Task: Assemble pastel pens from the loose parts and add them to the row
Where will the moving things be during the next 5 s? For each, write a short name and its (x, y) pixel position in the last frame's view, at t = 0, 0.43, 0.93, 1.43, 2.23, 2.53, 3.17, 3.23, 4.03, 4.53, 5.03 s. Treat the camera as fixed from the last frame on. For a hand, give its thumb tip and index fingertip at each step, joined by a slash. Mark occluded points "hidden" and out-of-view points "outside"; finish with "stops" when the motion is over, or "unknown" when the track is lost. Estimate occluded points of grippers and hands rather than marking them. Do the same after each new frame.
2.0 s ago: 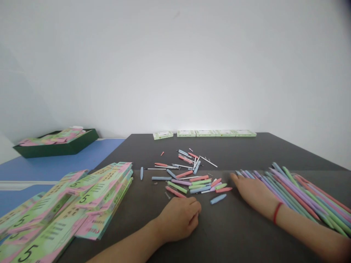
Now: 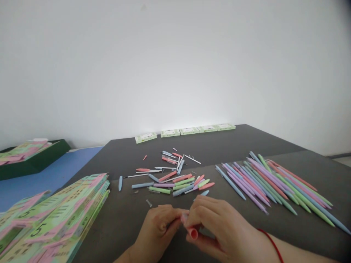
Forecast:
pink pen barrel: (190, 228) (192, 228) (191, 211) (185, 203) (187, 195) (190, 196) (182, 229) (182, 231) (172, 207) (178, 206) (194, 210)
small pink plunger: (163, 207) (163, 207) (163, 207) (163, 207) (163, 207) (163, 207) (163, 207) (163, 207) (204, 209) (202, 204) hidden
left hand: (184, 218)/(184, 230) (186, 220)/(189, 229) (184, 222)/(189, 236) (179, 212)/(183, 200) (174, 208)/(181, 193) (180, 215)/(184, 198) (188, 240)/(192, 246) (184, 240)/(189, 247) (172, 204)/(172, 209) (173, 201)/(179, 202) (198, 210)/(194, 206)
right hand: (191, 232)/(190, 235) (191, 236)/(191, 237) (199, 208)/(197, 210) (196, 190)/(196, 197) (198, 190)/(197, 194) (196, 198)/(194, 197) (179, 201)/(177, 201) (175, 205)/(171, 204) (209, 211)/(210, 216) (206, 208)/(197, 207) (197, 220)/(195, 221)

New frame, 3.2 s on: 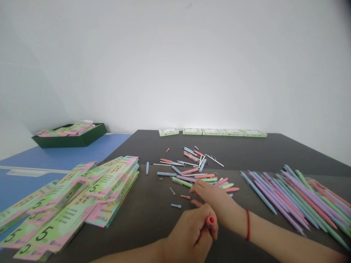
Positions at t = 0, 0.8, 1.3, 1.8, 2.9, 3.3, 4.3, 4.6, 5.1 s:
pink pen barrel: (211, 221) (197, 198) (202, 199) (218, 206) (216, 207) (217, 209) hidden hidden (179, 196)
small pink plunger: (185, 197) (228, 209) (225, 203) hidden (246, 215) (237, 212) hidden hidden hidden
left hand: (208, 231)/(215, 238) (198, 195)/(198, 200) (199, 193)/(205, 196) (225, 207)/(221, 203) (224, 213)/(227, 211) (227, 217)/(230, 215) (185, 155)/(185, 157) (133, 198)/(135, 195) (187, 200)/(184, 204)
right hand: (196, 198)/(193, 196) (232, 213)/(233, 218) (229, 210)/(219, 206) (223, 217)/(219, 218) (247, 212)/(235, 208) (241, 218)/(228, 190) (231, 209)/(221, 207) (229, 206)/(222, 208) (226, 211)/(220, 213)

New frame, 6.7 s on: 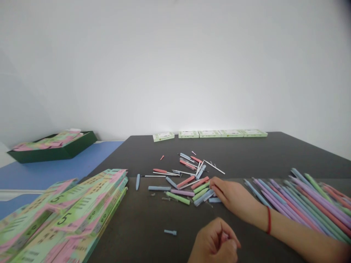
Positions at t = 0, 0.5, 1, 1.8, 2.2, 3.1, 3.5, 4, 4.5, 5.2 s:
pink pen barrel: (224, 237) (222, 233) (219, 229) (211, 223) (203, 214) (202, 215) (206, 222) (207, 224) (207, 225) (209, 228)
small pink plunger: hidden hidden hidden hidden hidden (224, 213) (236, 222) (235, 225) (237, 227) (237, 230)
left hand: (239, 242)/(236, 247) (236, 235)/(237, 245) (233, 233)/(229, 234) (229, 227)/(227, 218) (221, 213)/(218, 220) (221, 213)/(215, 222) (227, 224)/(225, 227) (228, 226)/(226, 231) (231, 228)/(227, 231) (234, 231)/(230, 235)
right hand: (213, 187)/(212, 191) (196, 161)/(197, 159) (200, 168)/(201, 174) (234, 224)/(237, 236) (237, 216)/(234, 221) (230, 212)/(222, 215) (241, 216)/(229, 207) (242, 219)/(228, 200) (245, 226)/(232, 202) (241, 236)/(226, 204)

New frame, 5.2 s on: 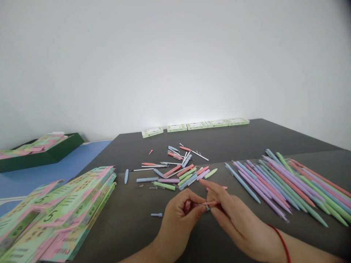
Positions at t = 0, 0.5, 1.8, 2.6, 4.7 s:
small pink plunger: (210, 204) (204, 202) (206, 203) (204, 201) (203, 193)
left hand: (208, 206)/(206, 209) (203, 203)/(204, 208) (204, 204)/(203, 212) (203, 203)/(202, 208) outside
right hand: (213, 208)/(201, 184) (209, 202)/(201, 197) (206, 203)/(213, 212) (205, 204)/(205, 207) (206, 192)/(206, 193)

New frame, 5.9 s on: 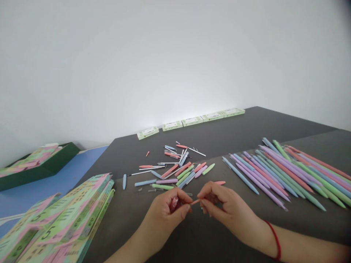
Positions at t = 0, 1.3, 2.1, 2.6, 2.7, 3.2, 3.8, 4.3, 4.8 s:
pink pen barrel: (174, 203) (181, 210) (181, 206) (183, 210) (181, 209) (177, 209) (177, 210) (178, 213) (180, 207)
small pink plunger: (195, 202) (197, 211) (195, 212) (196, 210) (196, 209) (198, 206) (198, 207) (198, 206) (195, 201)
left hand: (191, 206)/(190, 207) (194, 209)/(190, 214) (191, 201)/(189, 206) (193, 204)/(192, 206) (192, 204)/(191, 205) (192, 203)/(193, 215) (192, 205)/(192, 216) (193, 206)/(192, 218) (191, 203)/(190, 202)
right hand: (201, 202)/(200, 204) (194, 214)/(197, 216) (194, 216)/(198, 217) (192, 209)/(198, 214) (193, 207)/(199, 211) (198, 211)/(203, 209) (199, 208)/(201, 210) (198, 206)/(200, 209) (198, 201)/(200, 202)

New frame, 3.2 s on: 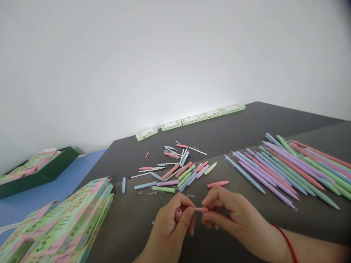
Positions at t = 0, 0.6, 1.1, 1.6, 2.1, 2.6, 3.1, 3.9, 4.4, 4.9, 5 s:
pink pen barrel: (179, 213) (179, 215) (180, 218) (182, 211) (189, 215) (176, 202) (181, 194) (180, 205) (183, 197) (187, 198) (190, 200)
small pink plunger: (201, 210) (201, 210) (201, 209) (198, 204) (199, 212) (199, 195) (200, 193) (199, 203) (201, 201) (205, 197) (206, 197)
left hand: (195, 206)/(196, 219) (195, 209)/(195, 220) (195, 210)/(195, 223) (194, 206)/(192, 204) (195, 217)/(197, 206) (175, 186)/(181, 193) (170, 186)/(175, 183) (170, 184)/(177, 187) (170, 187)/(179, 183) (174, 189)/(181, 187) (178, 189)/(186, 193)
right hand: (202, 214)/(207, 212) (202, 212)/(204, 213) (201, 210)/(204, 212) (201, 204)/(204, 205) (207, 214)/(204, 216) (201, 196)/(205, 199) (204, 193)/(207, 197) (208, 209)/(208, 210) (209, 205)/(208, 207) (207, 200)/(208, 203) (207, 198)/(208, 202)

